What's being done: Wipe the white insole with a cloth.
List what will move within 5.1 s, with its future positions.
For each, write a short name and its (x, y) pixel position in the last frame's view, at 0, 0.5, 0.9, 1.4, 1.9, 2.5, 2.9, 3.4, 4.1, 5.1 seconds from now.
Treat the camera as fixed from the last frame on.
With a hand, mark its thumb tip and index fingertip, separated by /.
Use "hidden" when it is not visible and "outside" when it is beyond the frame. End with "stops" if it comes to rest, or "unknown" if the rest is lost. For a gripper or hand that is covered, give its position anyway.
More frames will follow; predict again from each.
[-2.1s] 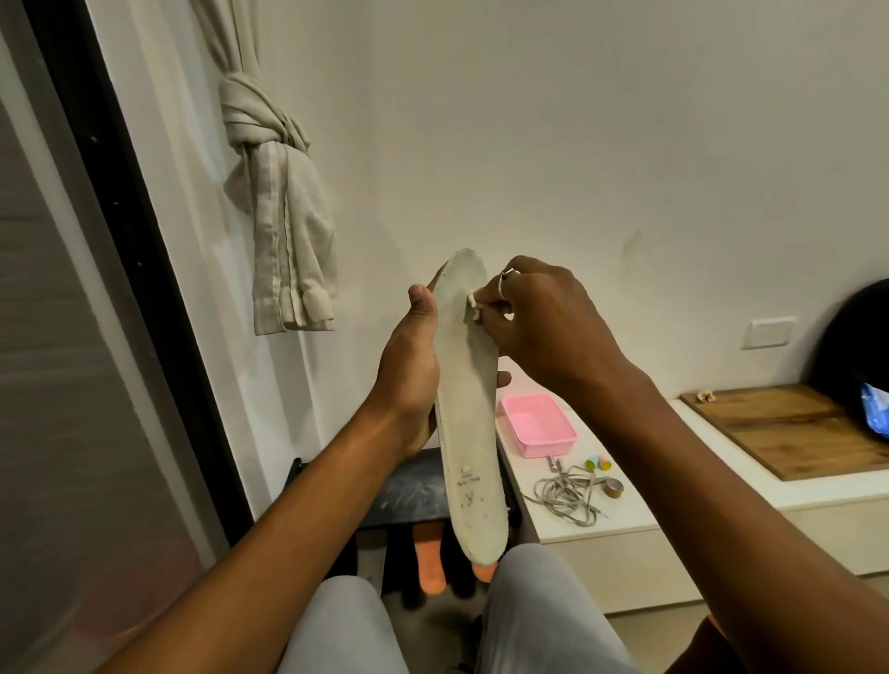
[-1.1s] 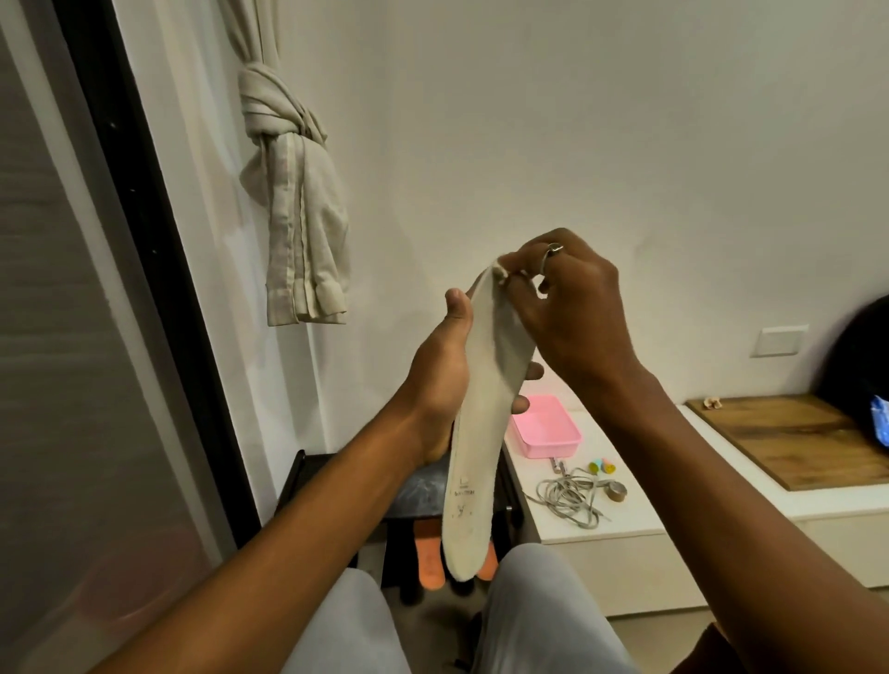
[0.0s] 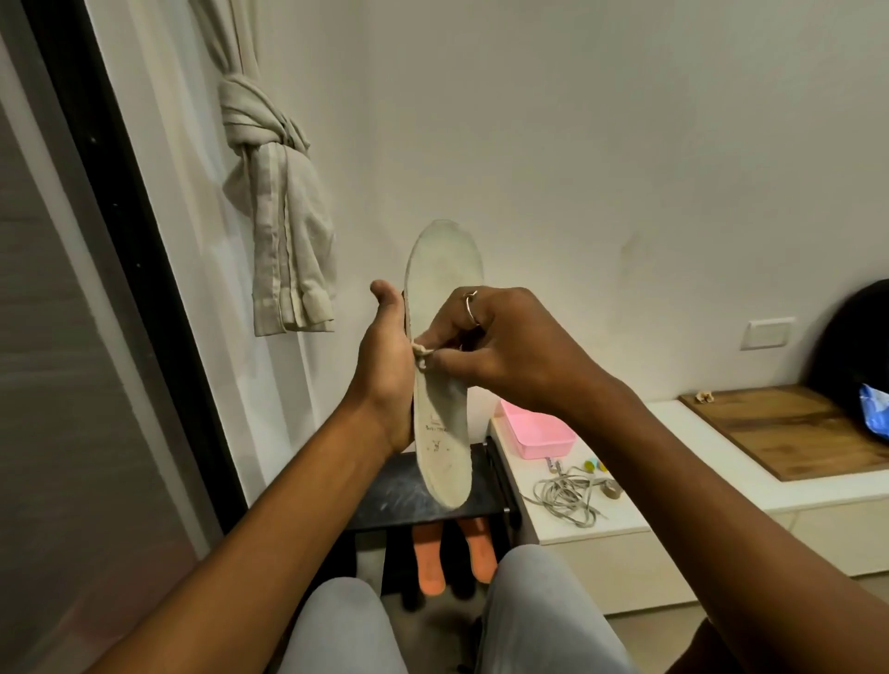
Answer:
white insole with dark logo: (440, 372) (480, 387) (467, 382) (446, 375) (456, 372) (449, 362) (411, 331) (463, 304) (449, 289) (440, 290)
small off-white cloth: (421, 354) (509, 250) (485, 296) (423, 338) (469, 307) (433, 315) (396, 363) (438, 313) (441, 331) (425, 347)
left hand: (386, 279)/(472, 311) (471, 298)/(517, 326) (450, 292)/(491, 293) (398, 282)/(475, 312) (443, 279)/(479, 294) (408, 280)/(469, 305) (366, 264)/(430, 283) (425, 296)/(476, 292) (406, 288)/(446, 277) (397, 282)/(446, 304)
right hand: (429, 353)/(423, 347) (527, 257)/(516, 247) (500, 297)/(487, 292) (430, 338)/(427, 332) (491, 306)/(474, 304) (440, 313)/(438, 311) (408, 363)/(399, 353) (455, 312)/(446, 306) (452, 326)/(447, 322) (434, 345)/(426, 339)

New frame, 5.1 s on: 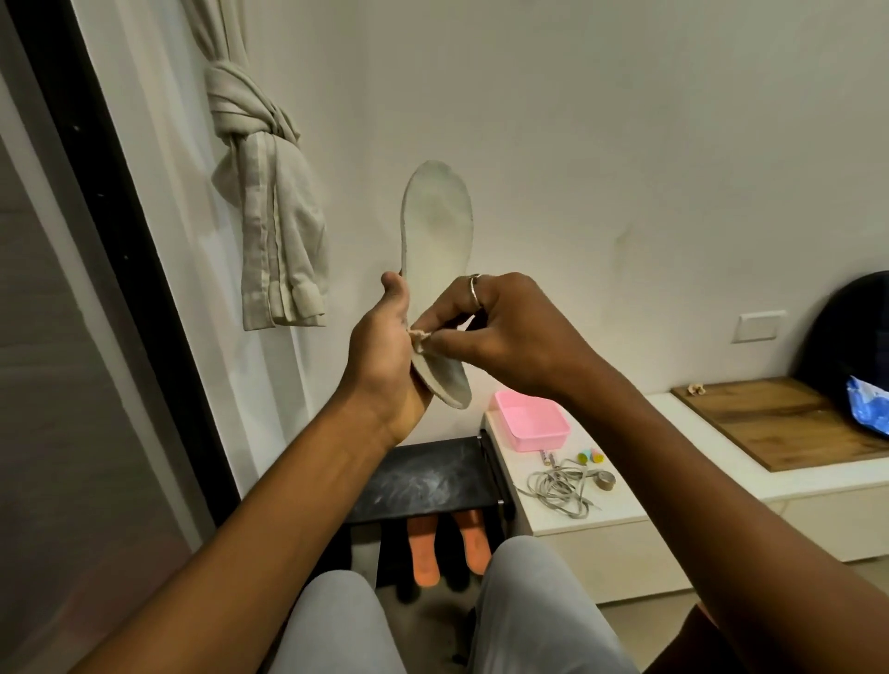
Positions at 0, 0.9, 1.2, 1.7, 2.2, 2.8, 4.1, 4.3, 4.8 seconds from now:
small off-white cloth: (418, 339) (439, 318) (437, 356) (420, 332) (408, 359) (427, 374) (424, 351) (418, 371) (425, 367)
left hand: (390, 273)/(440, 296) (388, 274)/(450, 287) (387, 282)/(424, 290) (387, 284)/(442, 306) (390, 289)/(434, 295) (391, 299)/(447, 300) (391, 289)/(414, 296) (386, 287)/(386, 297) (392, 291)/(406, 301)
right hand: (427, 337)/(419, 331) (448, 315)/(443, 311) (445, 355)/(439, 358) (429, 331)/(424, 330) (411, 352)/(407, 344) (437, 373)/(427, 365) (430, 348)/(423, 348) (427, 371)/(421, 368) (431, 361)/(426, 356)

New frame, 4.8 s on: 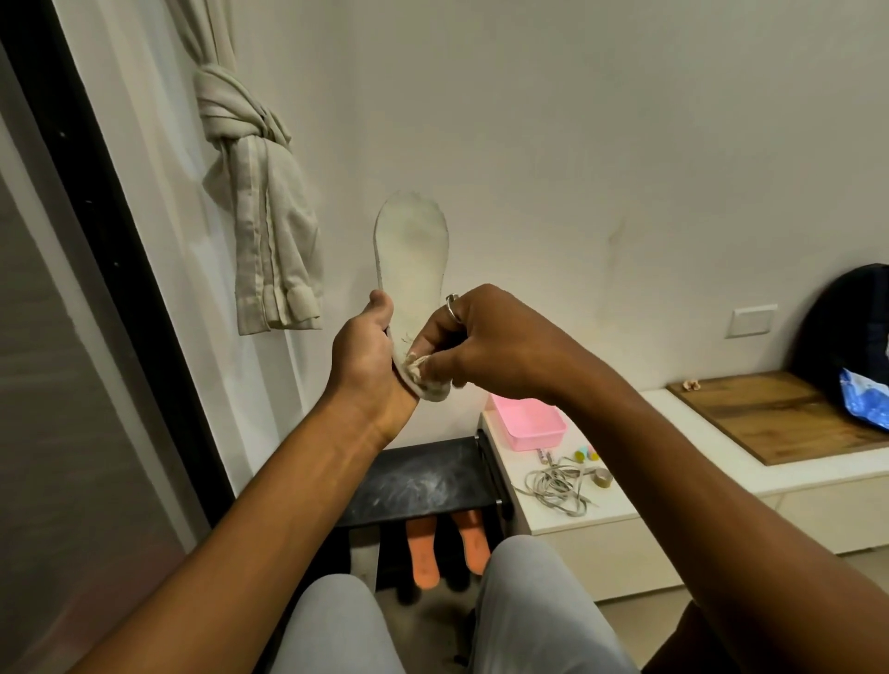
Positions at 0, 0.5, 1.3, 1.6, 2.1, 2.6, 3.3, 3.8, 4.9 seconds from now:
white insole with dark logo: (413, 293) (412, 288) (415, 294) (388, 305) (413, 331) (464, 371) (479, 376) (474, 370) (482, 376)
small off-white cloth: (417, 368) (426, 370) (408, 374) (399, 356) (419, 314) (462, 278) (512, 242) (512, 263) (499, 239)
left hand: (383, 293)/(397, 302) (373, 290)/(430, 294) (377, 283)/(411, 294) (345, 260)/(433, 281) (368, 260)/(447, 273) (447, 293)/(511, 339) (475, 299)/(512, 340) (463, 299)/(503, 329) (479, 303)/(510, 338)
right hand: (422, 362)/(417, 357) (432, 376)/(430, 374) (418, 371)/(410, 365) (410, 356)/(400, 351) (427, 316)/(428, 313) (476, 279)/(468, 271) (528, 247)/(518, 242) (530, 264)/(515, 264) (514, 247)/(504, 238)

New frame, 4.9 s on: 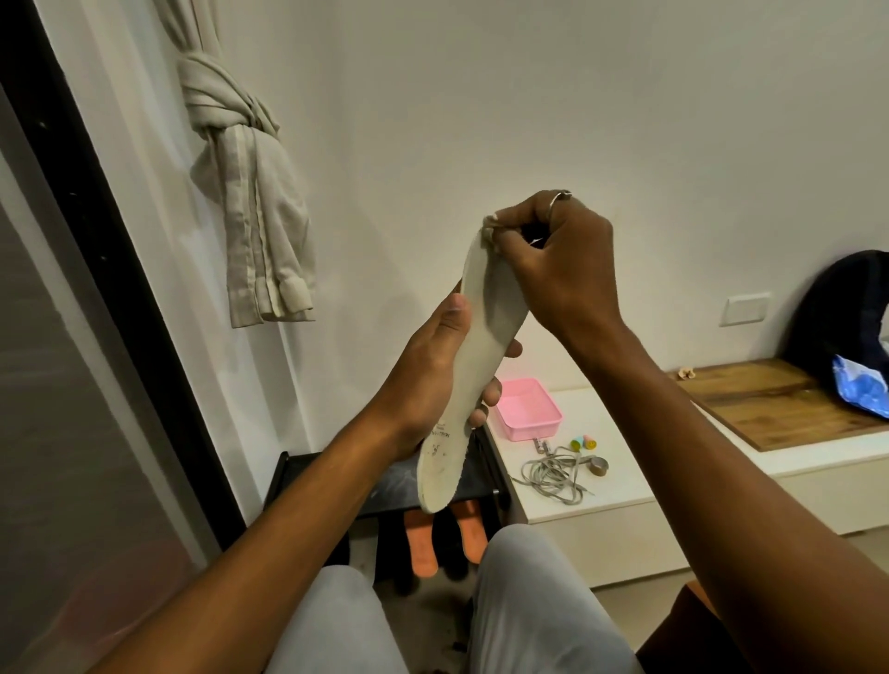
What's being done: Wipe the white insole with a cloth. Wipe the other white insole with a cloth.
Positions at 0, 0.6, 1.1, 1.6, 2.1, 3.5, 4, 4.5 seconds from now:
white insole with dark logo: (475, 366) (468, 356) (469, 361) (419, 356) (359, 404) (318, 573) (316, 564) (315, 556)
small off-white cloth: (490, 227) (501, 260) (504, 226) (409, 340) (369, 373) (366, 449) (382, 447) (378, 450)
left hand: (470, 291)/(503, 326) (458, 290)/(486, 299) (467, 294)/(495, 302) (396, 279)/(441, 298) (361, 377)/(364, 378) (309, 558)/(317, 561) unknown
right hand: (506, 234)/(496, 226) (509, 256)/(507, 260) (516, 232)/(508, 225) (411, 332)/(412, 334) (377, 369)/(375, 368) (367, 448)/(366, 447) (383, 446)/(382, 445) (379, 449)/(379, 447)

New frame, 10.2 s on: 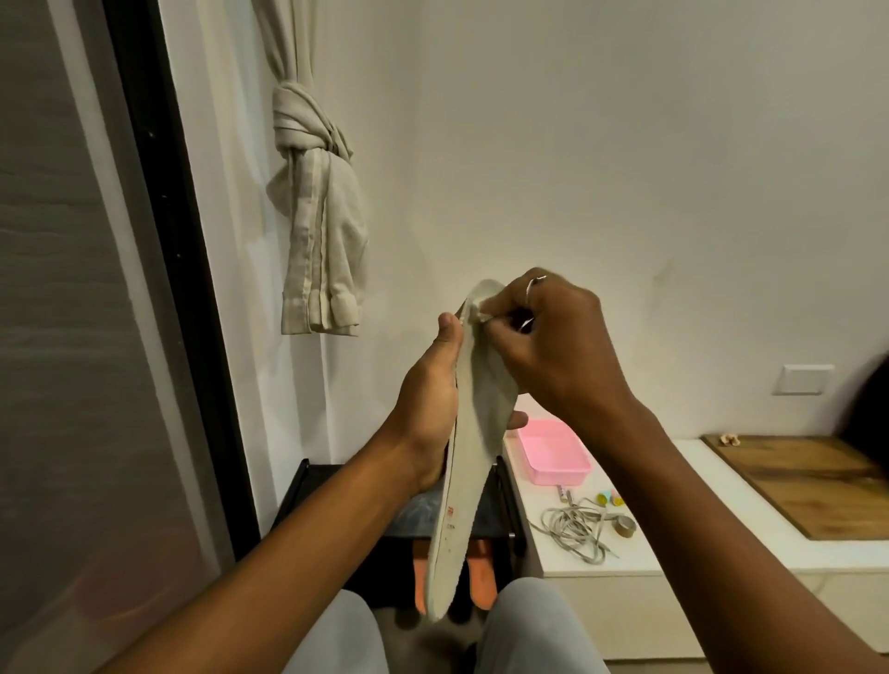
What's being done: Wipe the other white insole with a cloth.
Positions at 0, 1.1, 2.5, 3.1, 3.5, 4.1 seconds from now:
small off-white cloth: (479, 311) (475, 345) (483, 347) (489, 301) (489, 353) (459, 324)
left hand: (447, 316)/(508, 326) (442, 315)/(496, 322) (451, 316)/(494, 301) (465, 319)/(513, 320) (457, 318)/(492, 302) (441, 306)/(493, 316)
right hand: (489, 316)/(483, 314) (482, 345)/(473, 345) (487, 344)/(491, 349) (506, 304)/(496, 293) (504, 348)/(499, 349) (465, 334)/(459, 324)

